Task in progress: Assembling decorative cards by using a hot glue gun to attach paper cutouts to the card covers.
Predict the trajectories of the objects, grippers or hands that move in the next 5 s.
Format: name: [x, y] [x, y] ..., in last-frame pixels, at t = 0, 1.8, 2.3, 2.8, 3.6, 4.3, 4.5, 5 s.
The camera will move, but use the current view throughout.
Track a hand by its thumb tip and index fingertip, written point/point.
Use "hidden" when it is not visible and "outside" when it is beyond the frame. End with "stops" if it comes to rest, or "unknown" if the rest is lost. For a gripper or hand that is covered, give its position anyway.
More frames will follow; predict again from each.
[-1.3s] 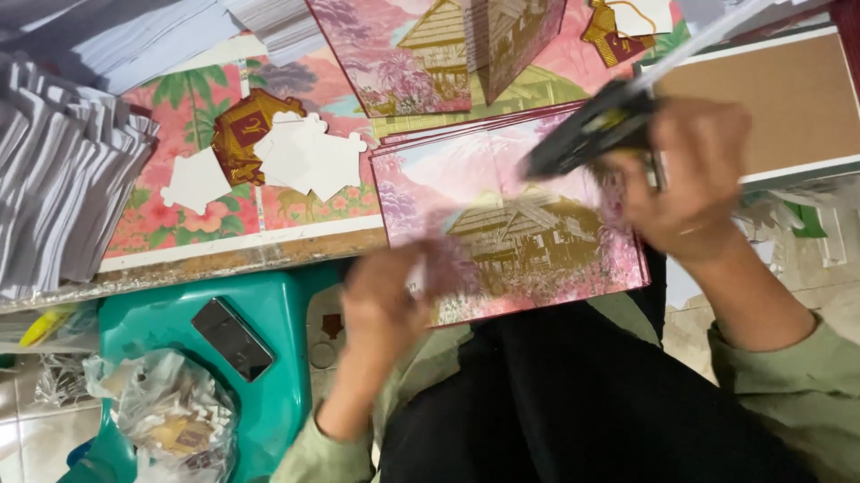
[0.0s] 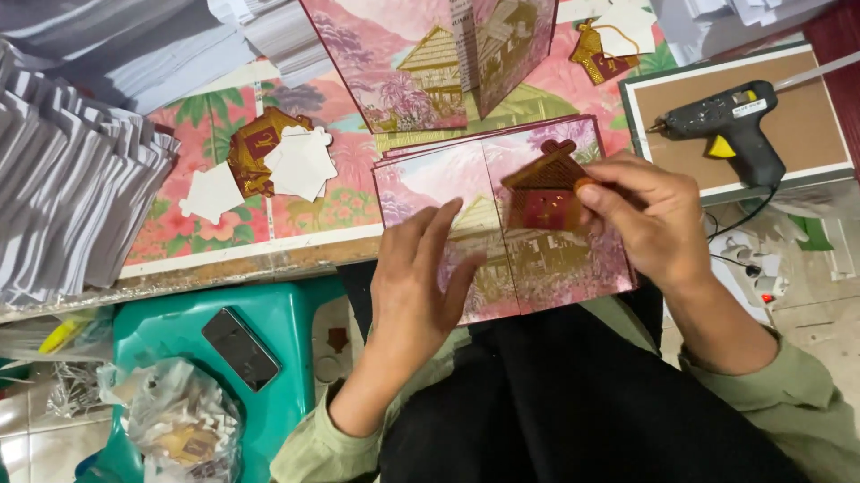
black hot glue gun: [726, 121] [726, 121] [726, 121] [619, 159] [532, 191] [534, 154] [636, 105] [726, 119]
pink gatefold card: [443, 56] hidden [505, 224] stops
gold house-shaped cutout: [547, 190] [508, 242] hidden hidden hidden hidden hidden hidden
left hand: [479, 251]/[457, 201] [522, 343]/[491, 254] [510, 326]/[501, 290] [506, 320]/[496, 290] [498, 316]/[495, 288] [501, 321]/[489, 288] [386, 237]/[373, 222] [329, 172]/[300, 186]

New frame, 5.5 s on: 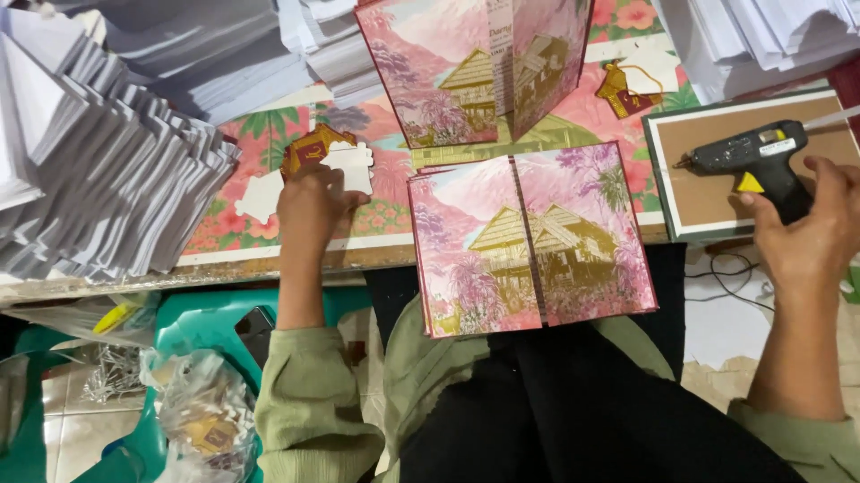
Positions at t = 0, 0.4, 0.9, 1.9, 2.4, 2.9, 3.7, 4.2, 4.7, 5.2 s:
gold house-shaped cutout: [259, 197] [268, 216] [314, 208] [601, 362] [663, 260] [644, 233] [543, 253] stops
gold house-shaped cutout: hidden hidden hidden [571, 337] [373, 203] [353, 193] stops
left hand: [361, 199]/[325, 194] [287, 229]/[262, 240] [314, 229]/[306, 220] [602, 386]/[582, 364] [354, 228]/[363, 247] [511, 298]/[473, 231] [518, 307]/[489, 238] [548, 353]/[526, 259] [552, 353]/[526, 257] [548, 363]/[526, 264]
right hand: [749, 194]/[807, 162] [750, 196]/[784, 185] unknown

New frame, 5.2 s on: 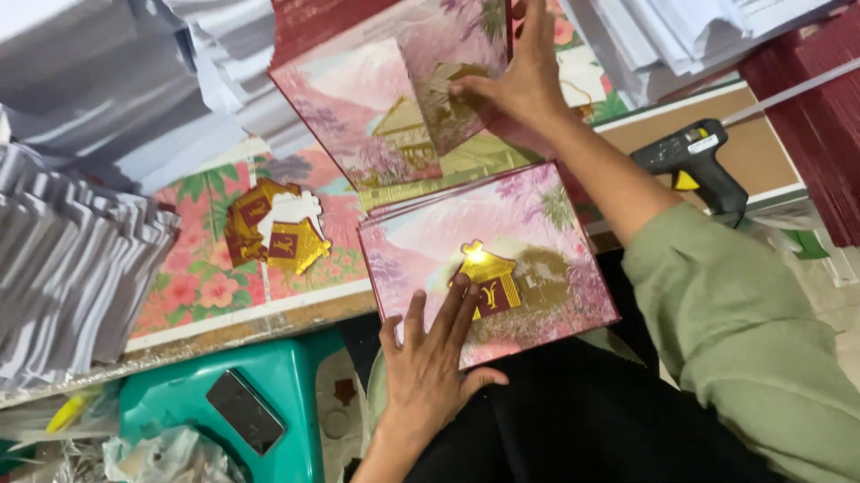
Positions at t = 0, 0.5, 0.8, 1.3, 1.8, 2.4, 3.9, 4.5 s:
black hot glue gun: [688, 152] [688, 152] [688, 152] [682, 151] [504, 232] [465, 234] [650, 169] [647, 167]
pink gatefold card: [403, 94] [499, 91] [488, 264] [476, 265] stops
gold house-shaped cutout: [296, 246] [296, 246] [296, 246] [296, 246] [296, 246] [296, 246] [160, 289] [165, 292]
left hand: [512, 383]/[473, 289] [441, 348]/[397, 285] [391, 332]/[362, 297] [493, 358]/[484, 320] [487, 346]/[491, 323] [486, 346]/[486, 320] [240, 273]/[175, 267] [315, 231]/[299, 227]
right hand: [454, 82]/[517, 8] [630, 48]/[657, 30] [586, 232]/[579, 213] [674, 182]/[725, 162] [533, 237]/[547, 209] [526, 221]/[519, 203] [669, 190]/[673, 195] [666, 182]/[662, 188]

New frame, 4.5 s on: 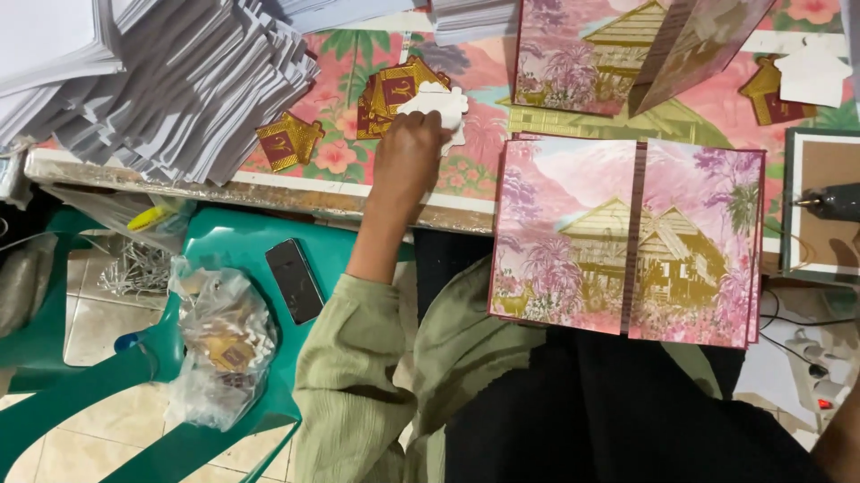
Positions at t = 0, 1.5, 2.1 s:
gold house-shaped cutout: [434, 110] [632, 251] [627, 239]
left hand: [447, 137]/[434, 125] [600, 317]/[609, 240] [591, 348]/[616, 241]
right hand: [840, 230]/[825, 235] [649, 249]/[651, 236] [639, 235]/[644, 219]

